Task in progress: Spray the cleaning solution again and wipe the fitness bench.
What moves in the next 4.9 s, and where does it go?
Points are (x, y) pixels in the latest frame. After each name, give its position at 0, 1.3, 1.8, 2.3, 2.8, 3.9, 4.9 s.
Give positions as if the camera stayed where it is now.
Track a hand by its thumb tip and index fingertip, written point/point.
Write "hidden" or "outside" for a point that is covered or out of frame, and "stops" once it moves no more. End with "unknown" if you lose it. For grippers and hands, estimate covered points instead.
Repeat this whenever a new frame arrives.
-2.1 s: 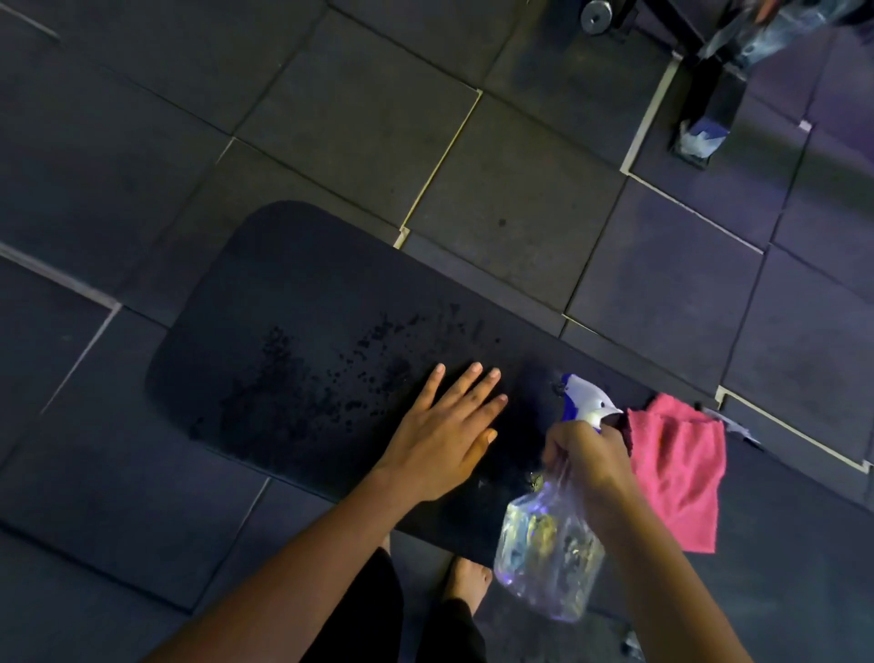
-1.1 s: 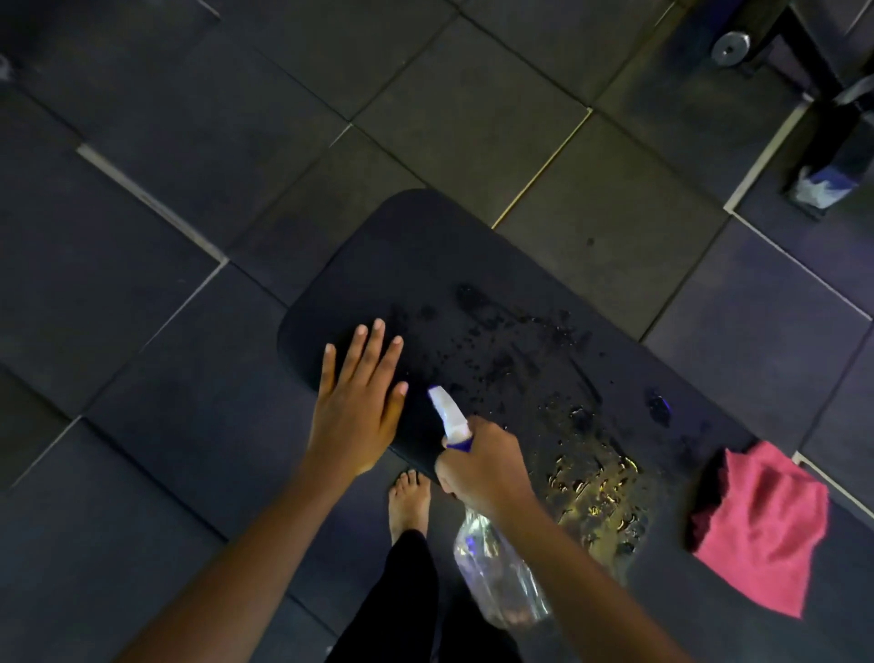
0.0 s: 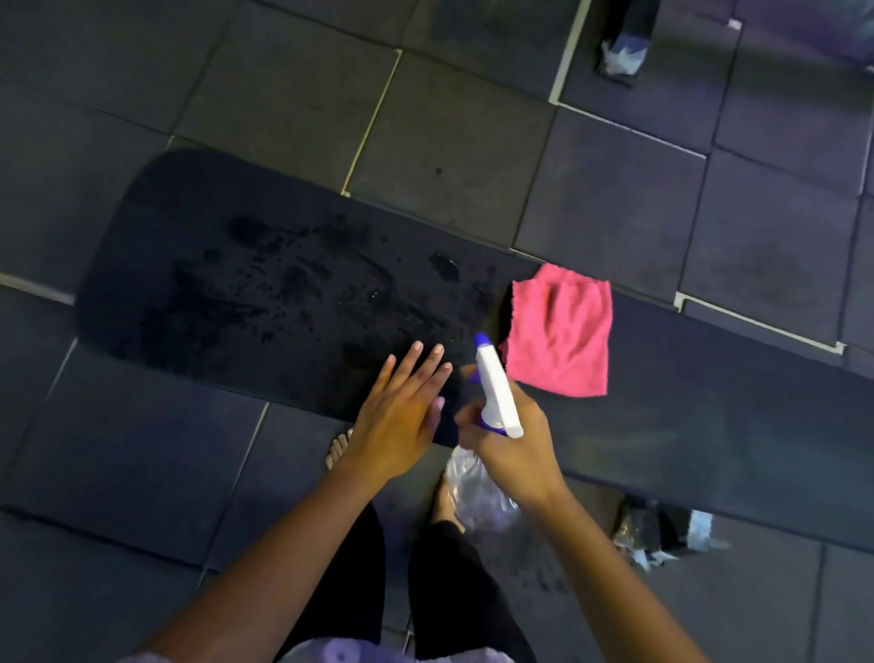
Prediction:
clear spray bottle with white and blue trigger: (489, 451) (610, 439) (625, 436) stops
pink towel: (560, 332) (560, 332) (560, 332) (559, 323) (566, 324) (490, 301) (512, 310)
left hand: (438, 396)/(444, 364) (469, 390)/(478, 354) (466, 386)/(478, 356) (434, 366)/(453, 337) (430, 359)/(451, 335) (364, 298)/(369, 263) (339, 297)/(342, 259)
right hand: (465, 432)/(458, 385) (533, 452)/(498, 461) (519, 445)/(559, 469) (501, 341)/(511, 341) (524, 334)/(542, 337) (447, 274)/(497, 253) (467, 277)/(511, 257)

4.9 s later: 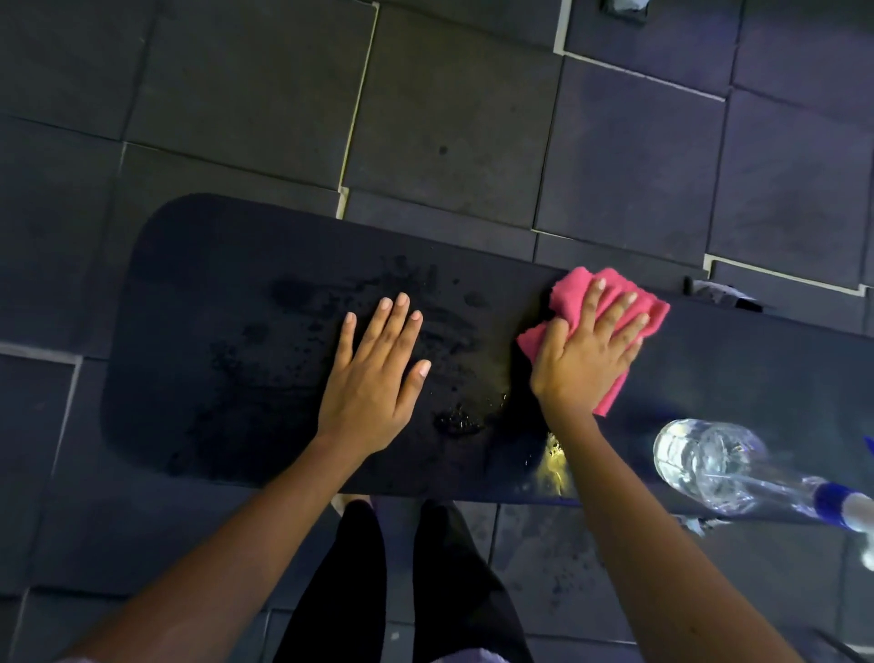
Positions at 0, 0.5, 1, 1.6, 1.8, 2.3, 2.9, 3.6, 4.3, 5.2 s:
pink towel: (594, 332) (471, 282) (413, 281) (407, 267) (353, 259) (342, 232) (211, 259) (221, 252) (196, 410) (317, 339)
left hand: (421, 361)/(411, 312) (361, 339)/(340, 294) (338, 336)/(325, 290) (272, 336)/(257, 285) (240, 354)/(224, 302) (201, 338)/(176, 293) (104, 360)/(97, 318) (114, 388)/(96, 348) outside/(95, 388) (241, 426)/(207, 377)
right hand: (563, 318)/(602, 282) (472, 281)/(477, 236) (372, 286)/(386, 234) (351, 264)/(392, 210) (289, 274)/(315, 208) (268, 233)/(298, 179) (149, 312)/(137, 256) (134, 264)/(146, 208) (167, 471)/(120, 453) (272, 388)/(249, 348)

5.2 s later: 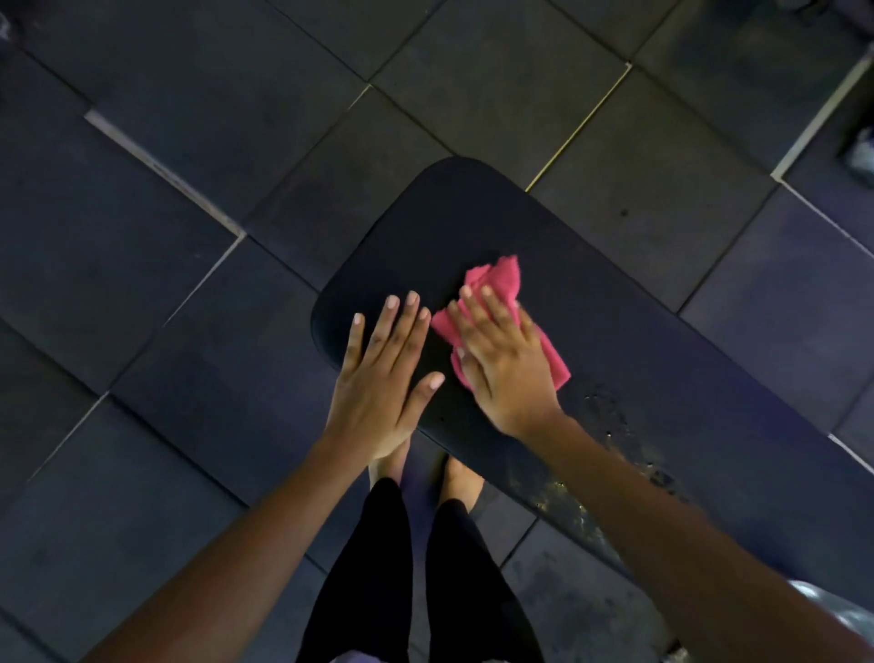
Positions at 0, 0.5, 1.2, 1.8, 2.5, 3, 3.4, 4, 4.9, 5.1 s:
pink towel: (498, 325) (550, 362) (632, 437) (735, 467) (690, 514) (701, 507) (693, 506) (477, 394) (424, 385) (386, 369)
left hand: (438, 367)/(418, 311) (452, 375)/(436, 324) (533, 406)/(528, 349) (565, 436)/(567, 380) (567, 440)/(570, 382) (567, 449)/(571, 388) (485, 450)/(497, 393) (427, 406)/(430, 347) (344, 336)/(359, 298) (327, 327)/(350, 293)
right hand: (464, 348)/(457, 305) (535, 358)/(549, 315) (625, 427)/(666, 402) (715, 428)/(787, 451) (662, 499)/(678, 465) (671, 493)/(740, 485) (688, 523)/(715, 494) (451, 408)/(467, 376) (393, 384)/(415, 353) (359, 374)/(372, 336)

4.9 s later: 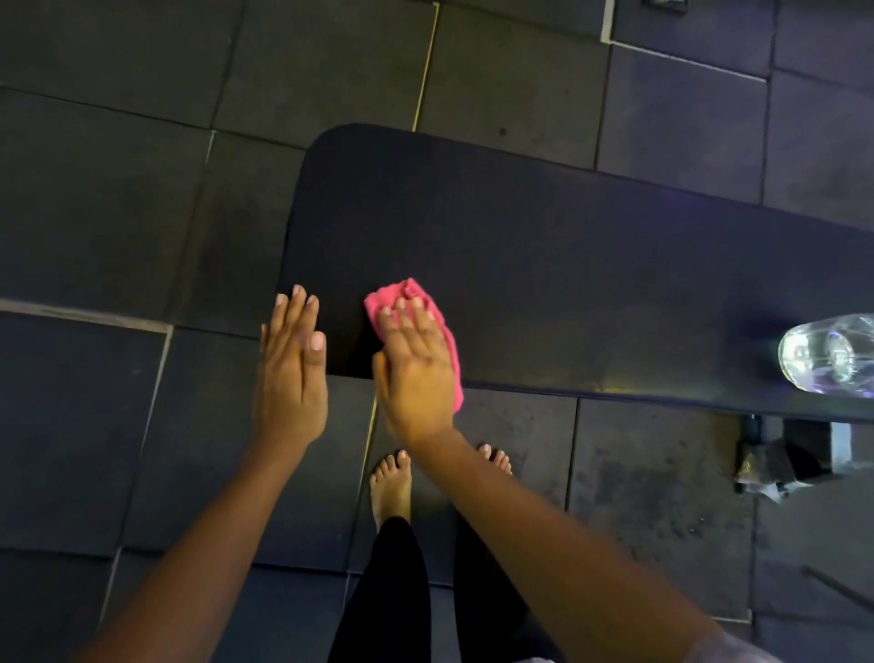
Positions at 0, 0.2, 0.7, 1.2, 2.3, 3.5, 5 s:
pink towel: (414, 339) (373, 343) (532, 302) (481, 329) (541, 344) (581, 301) (575, 306)
left hand: (318, 330)/(312, 296) (297, 326)/(301, 294) (394, 322)/(389, 283) (415, 330)/(406, 289) (517, 346)/(496, 312) (542, 269)/(537, 258) (534, 271)/(513, 230)
right hand: (386, 352)/(391, 316) (350, 360)/(344, 321) (492, 292)/(521, 251) (453, 343)/(454, 296) (593, 322)/(591, 318) (639, 287)/(645, 275) (551, 264)/(547, 243)

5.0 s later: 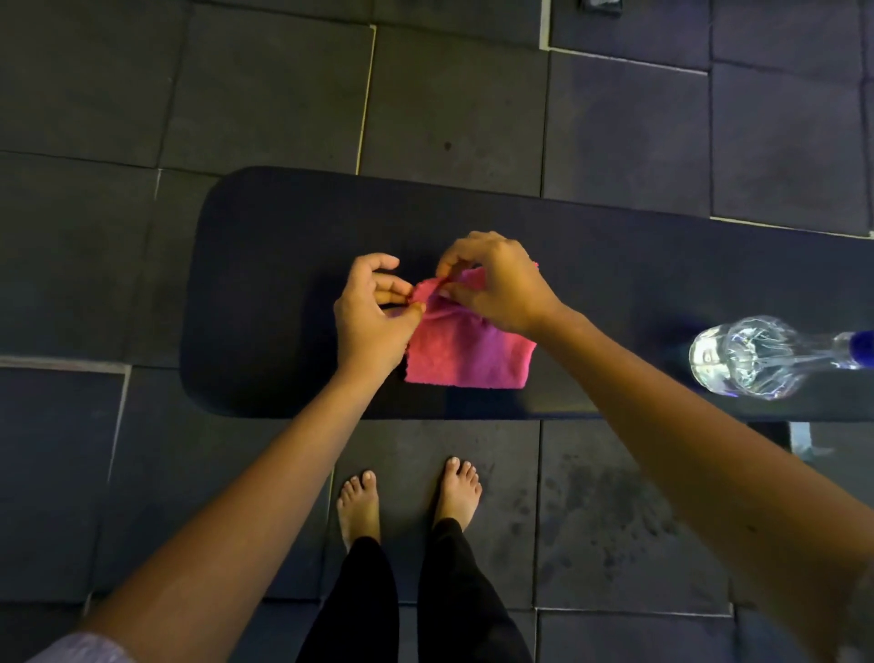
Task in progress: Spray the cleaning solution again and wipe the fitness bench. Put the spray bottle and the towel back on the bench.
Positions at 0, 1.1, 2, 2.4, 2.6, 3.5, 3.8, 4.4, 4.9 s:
pink towel: (470, 332) (499, 236) (509, 347) (502, 314) (497, 312) (639, 332) (616, 346) (698, 495) (850, 531)
left hand: (427, 300)/(399, 264) (462, 174)/(454, 163) (459, 397)/(463, 387) (451, 255)/(446, 242) (422, 272)/(418, 248) (501, 371)/(497, 326) (552, 389)/(542, 346) (654, 430)/(641, 380) (857, 373)/(850, 338)
right hand: (444, 292)/(438, 272) (585, 161)/(601, 138) (568, 427)/(574, 412) (557, 275)/(559, 254) (468, 331)/(486, 265) (705, 297)/(645, 307) (591, 361)/(587, 339) (783, 470)/(719, 475) (867, 516)/(860, 506)

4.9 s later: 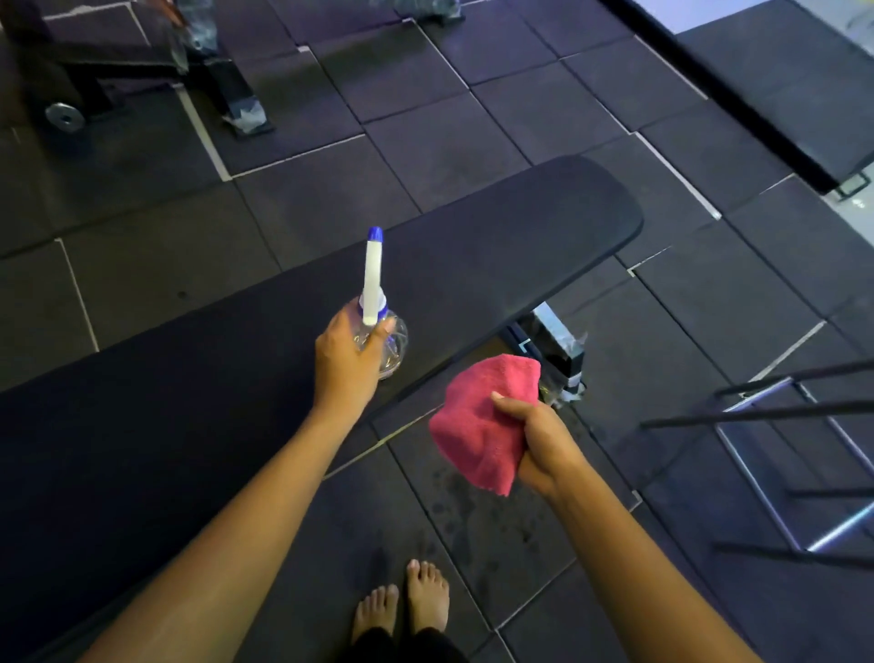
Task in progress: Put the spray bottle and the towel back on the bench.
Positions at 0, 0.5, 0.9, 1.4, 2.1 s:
clear spray bottle with white and blue trigger: (376, 321) (550, 455) outside outside outside
pink towel: (486, 421) (692, 559) outside outside outside
left hand: (390, 322)/(377, 301) (588, 465)/(568, 409) outside outside outside
right hand: (484, 404)/(484, 398) (695, 522)/(685, 500) outside outside outside

